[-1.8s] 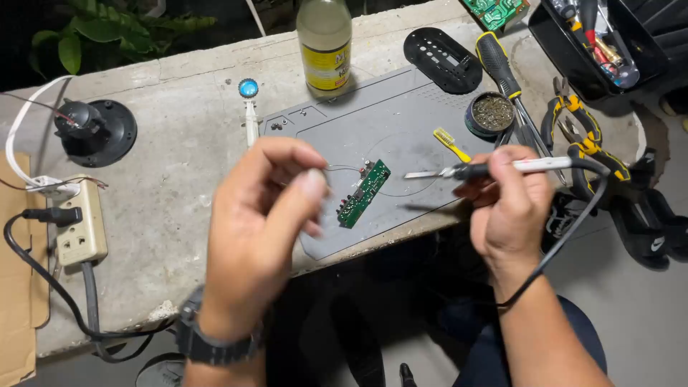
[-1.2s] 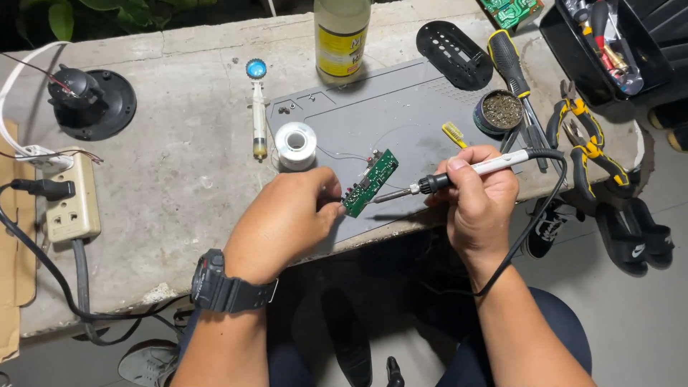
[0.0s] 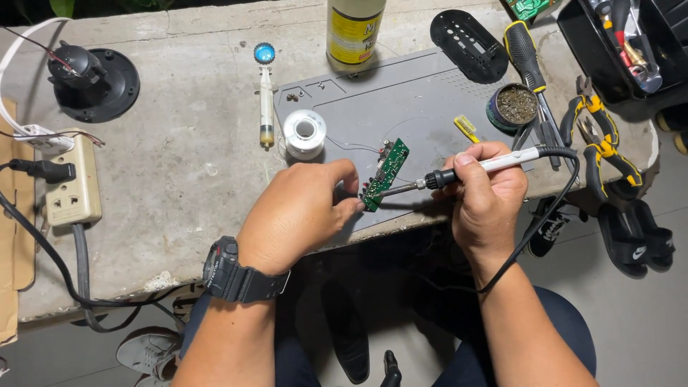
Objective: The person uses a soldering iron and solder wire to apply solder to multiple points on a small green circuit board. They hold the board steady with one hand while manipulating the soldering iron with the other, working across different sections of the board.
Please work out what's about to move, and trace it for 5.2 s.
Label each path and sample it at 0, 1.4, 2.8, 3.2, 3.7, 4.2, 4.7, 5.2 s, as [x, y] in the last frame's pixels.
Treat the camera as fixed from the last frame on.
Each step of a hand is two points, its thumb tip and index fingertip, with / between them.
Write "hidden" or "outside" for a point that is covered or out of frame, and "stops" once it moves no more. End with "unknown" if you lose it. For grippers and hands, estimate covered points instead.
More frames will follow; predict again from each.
white and black soldering iron: [467, 172] [465, 171] [461, 172] [462, 171] [463, 171] [465, 170] [465, 171] [508, 172]
left hand: [353, 202]/[352, 193] [354, 201]/[350, 195] [354, 202]/[340, 197] [354, 201]/[340, 197] [354, 201]/[340, 198] [354, 202]/[341, 198] [354, 202]/[341, 197] [364, 162]/[379, 153]
right hand: [463, 152]/[466, 158] [462, 151]/[466, 159] [456, 152]/[460, 160] [458, 152]/[461, 160] [457, 151]/[462, 159] [460, 151]/[465, 158] [460, 151]/[465, 159] [507, 150]/[509, 158]

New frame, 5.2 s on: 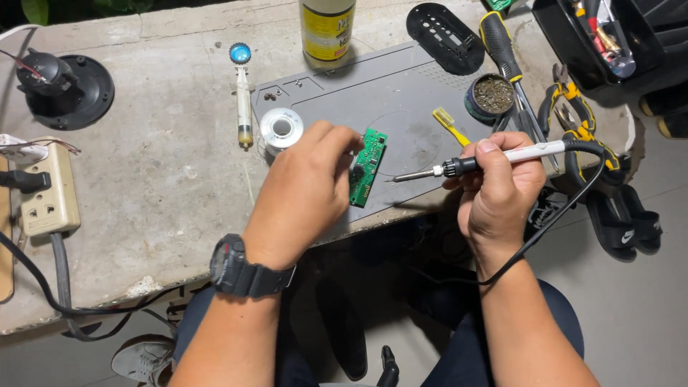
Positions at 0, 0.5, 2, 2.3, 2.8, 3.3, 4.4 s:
white and black soldering iron: [488, 161] [508, 163] [471, 161] [465, 162] [463, 161] [461, 161] [467, 159]
small narrow green circuit board: [368, 168] [367, 169] [335, 188] [335, 188] [337, 186] stops
left hand: [345, 158]/[360, 148] [365, 129]/[382, 114] [305, 205]/[301, 182] [306, 205]/[302, 182] [308, 201]/[304, 185] stops
right hand: [486, 139]/[489, 147] [508, 142]/[509, 149] [468, 146]/[469, 151] [462, 147]/[463, 151] [458, 145]/[458, 151] [455, 145]/[457, 150] [463, 142]/[464, 147]

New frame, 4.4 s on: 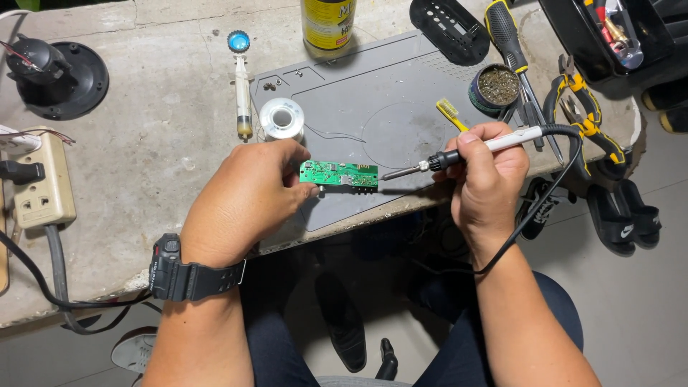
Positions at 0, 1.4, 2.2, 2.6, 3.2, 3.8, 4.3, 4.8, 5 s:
left hand: [308, 188]/[305, 179] [312, 187]/[291, 191] [311, 187]/[297, 189] [314, 179]/[320, 157] [315, 179]/[322, 156] [317, 178]/[323, 152] [311, 178]/[322, 150] [306, 187]/[291, 197] [305, 188]/[289, 201]

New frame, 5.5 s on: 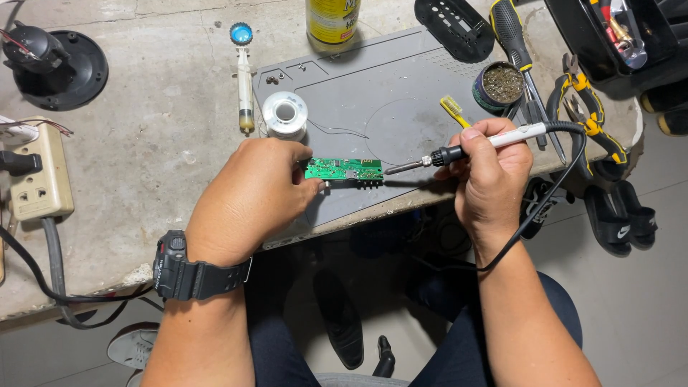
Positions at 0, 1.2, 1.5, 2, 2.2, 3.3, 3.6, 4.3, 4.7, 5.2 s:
left hand: [307, 183]/[292, 197] [308, 184]/[289, 198] [317, 184]/[296, 197] [316, 185]/[296, 196] [319, 186]/[297, 196] [325, 194]/[302, 196] [326, 194]/[303, 194] [326, 195]/[301, 199] [326, 198]/[300, 195] [332, 198]/[304, 194]

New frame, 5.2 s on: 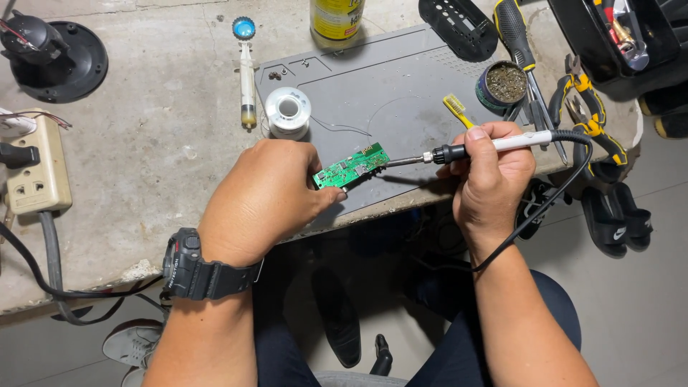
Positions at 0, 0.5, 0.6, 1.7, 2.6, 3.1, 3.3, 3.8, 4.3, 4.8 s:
white and black soldering iron: [477, 147] [479, 147] [480, 147] [486, 145] [505, 119] [588, 101] [601, 107] [580, 107] [586, 111] [490, 149]
left hand: [334, 196]/[306, 192] [334, 197]/[311, 184] [332, 197]/[312, 184] [333, 197]/[313, 183] [333, 201]/[313, 185] [334, 196]/[321, 172] [331, 194]/[323, 173] [332, 194]/[327, 174] [327, 199]/[325, 171] [323, 196]/[327, 168]
right hand: [475, 131]/[476, 138] [477, 131]/[477, 137] [477, 131]/[477, 137] [488, 127]/[487, 134] [476, 106]/[494, 94] [579, 90]/[593, 89] [595, 96]/[606, 97] [569, 98]/[585, 95] [584, 98]/[594, 101] [492, 133]/[492, 136]

